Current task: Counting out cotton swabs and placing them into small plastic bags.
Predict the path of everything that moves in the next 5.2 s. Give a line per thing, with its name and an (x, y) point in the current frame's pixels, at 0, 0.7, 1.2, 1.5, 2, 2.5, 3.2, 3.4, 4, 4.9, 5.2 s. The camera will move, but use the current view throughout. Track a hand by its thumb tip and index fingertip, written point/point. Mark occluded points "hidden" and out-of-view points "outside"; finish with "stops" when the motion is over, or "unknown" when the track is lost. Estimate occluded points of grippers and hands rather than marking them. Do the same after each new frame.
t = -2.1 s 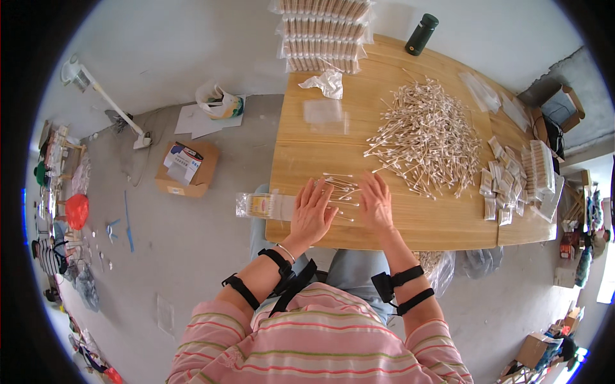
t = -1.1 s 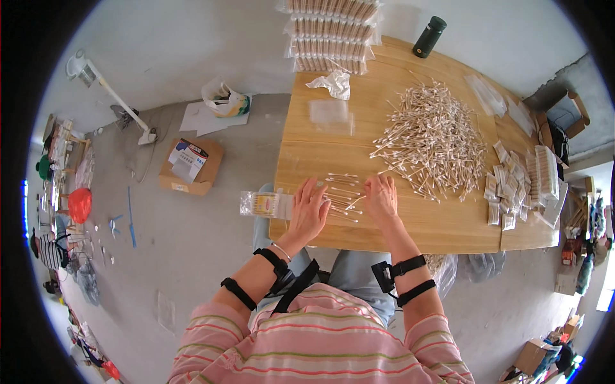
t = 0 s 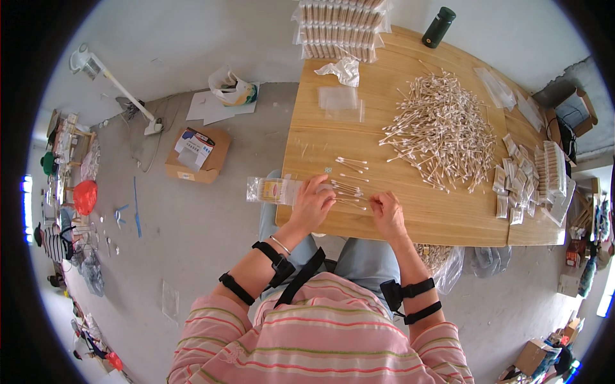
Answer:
single cotton swab: hidden hidden hidden hidden hidden (349, 204) (349, 204) (347, 208) (346, 207) (394, 215) (415, 212)
left hand: (332, 201)/(332, 195) (330, 199)/(328, 196) (334, 209)/(333, 197) (332, 212)/(331, 204) (329, 213)/(326, 211) (338, 205)/(336, 202) (332, 200)/(331, 191) (336, 211)/(333, 203) (334, 213)/(333, 202) (333, 196)/(328, 177) (335, 195)/(333, 176)
right hand: (374, 202)/(374, 199) (373, 207)/(375, 205) (380, 209)/(382, 206) (371, 209)/(374, 204) (350, 208)/(351, 205) (439, 262)/(443, 257) (364, 200)/(365, 198) (371, 206)/(371, 203) (441, 263)/(446, 255) (396, 221)/(397, 220) (412, 219)/(409, 221)

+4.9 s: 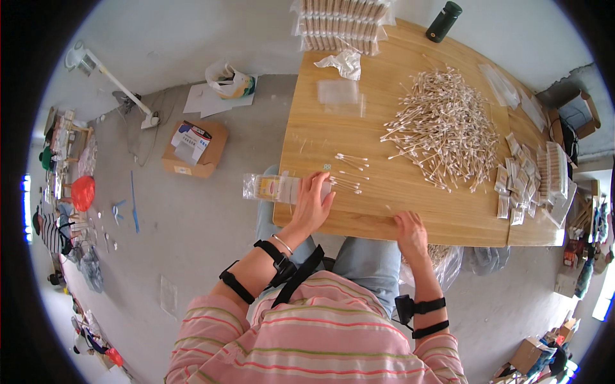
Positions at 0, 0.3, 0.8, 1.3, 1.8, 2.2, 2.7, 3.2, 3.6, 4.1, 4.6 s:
small bunch of cotton swabs: (346, 183) (347, 183) (343, 181) (341, 186) (346, 184) (347, 182) (347, 183) (354, 187) (354, 187) (354, 187) (360, 189)
single cotton swab: (395, 213) (416, 211) (410, 201) hidden hidden hidden hidden hidden hidden hidden hidden
single cotton swab: hidden hidden hidden hidden hidden (401, 214) (429, 229) (366, 229) hidden hidden hidden
left hand: (332, 194)/(328, 174) (335, 192)/(333, 173) (329, 190)/(329, 173) (333, 194)/(325, 169) (333, 185)/(328, 166) (336, 162)/(334, 159) (323, 167)/(319, 169) (358, 218)/(354, 217) (343, 202)/(348, 176) (345, 201)/(334, 160) (352, 181)/(355, 173)
right hand: (397, 220)/(397, 218) (413, 218)/(410, 220) (410, 200)/(404, 200) (350, 189)/(352, 186) (360, 187)/(360, 182) (393, 216)/(395, 213) (427, 233)/(426, 230) (377, 233)/(378, 229) (445, 262)/(452, 253) (414, 164)/(417, 157) (386, 168)/(388, 164)

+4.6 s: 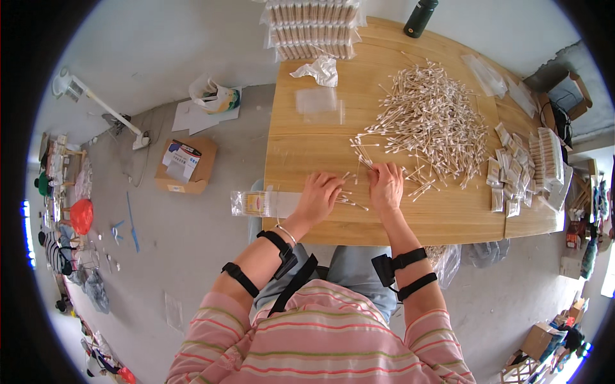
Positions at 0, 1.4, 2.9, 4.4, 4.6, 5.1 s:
small bunch of cotton swabs: (346, 197) (343, 200) (344, 205) (336, 193) stops
left hand: (338, 189)/(340, 181) (335, 204)/(332, 186) (340, 211)/(340, 202) (321, 214)/(311, 187) (321, 214)/(315, 195) (321, 214)/(313, 192)
right hand: (371, 173)/(373, 168) (370, 189)/(369, 179) (376, 188)/(378, 185) (359, 208)/(359, 187) (346, 214)/(344, 193) (344, 202)/(344, 191)

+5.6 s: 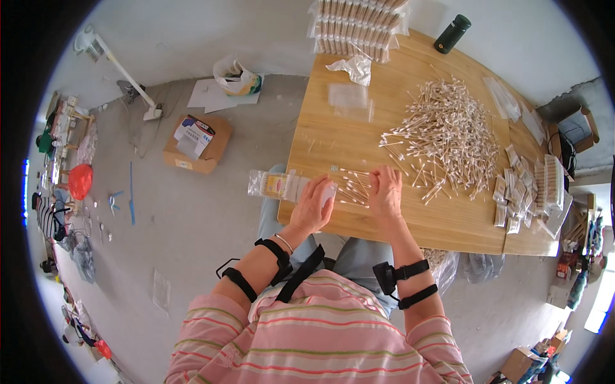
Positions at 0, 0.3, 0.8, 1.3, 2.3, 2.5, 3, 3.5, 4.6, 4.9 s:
single cotton swab: hidden (363, 203) (357, 229) hidden hidden hidden hidden hidden hidden hidden
single cotton swab: hidden hidden hidden hidden hidden hidden (361, 184) (389, 195) hidden hidden
left hand: (331, 200)/(330, 180) (342, 200)/(344, 188) (352, 222)/(351, 222) (342, 221)/(341, 214) (339, 207)/(338, 182) (340, 208)/(344, 187) (342, 208)/(342, 187) (344, 179)/(338, 160) (354, 185)/(351, 166) (349, 198)/(352, 185)
right hand: (370, 179)/(372, 176) (370, 211)/(371, 210) (361, 239)/(363, 235) (426, 259)/(429, 257) (382, 203)/(383, 196) (384, 207)/(385, 199) (373, 194)/(373, 190) (391, 206)/(390, 202) (427, 250)/(433, 248) (409, 200)/(411, 194)

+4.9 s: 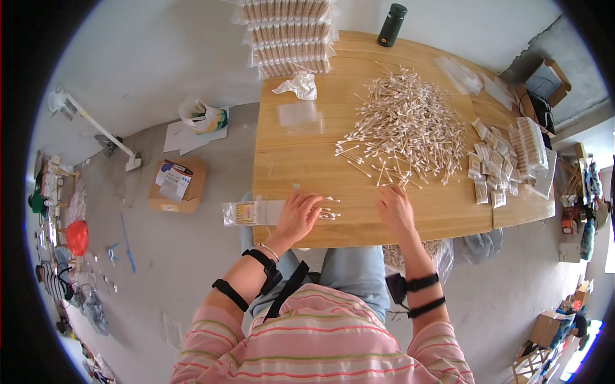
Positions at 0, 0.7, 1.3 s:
right hand: (380, 201)/(381, 194) (347, 174)/(349, 170) (340, 203)/(333, 190)

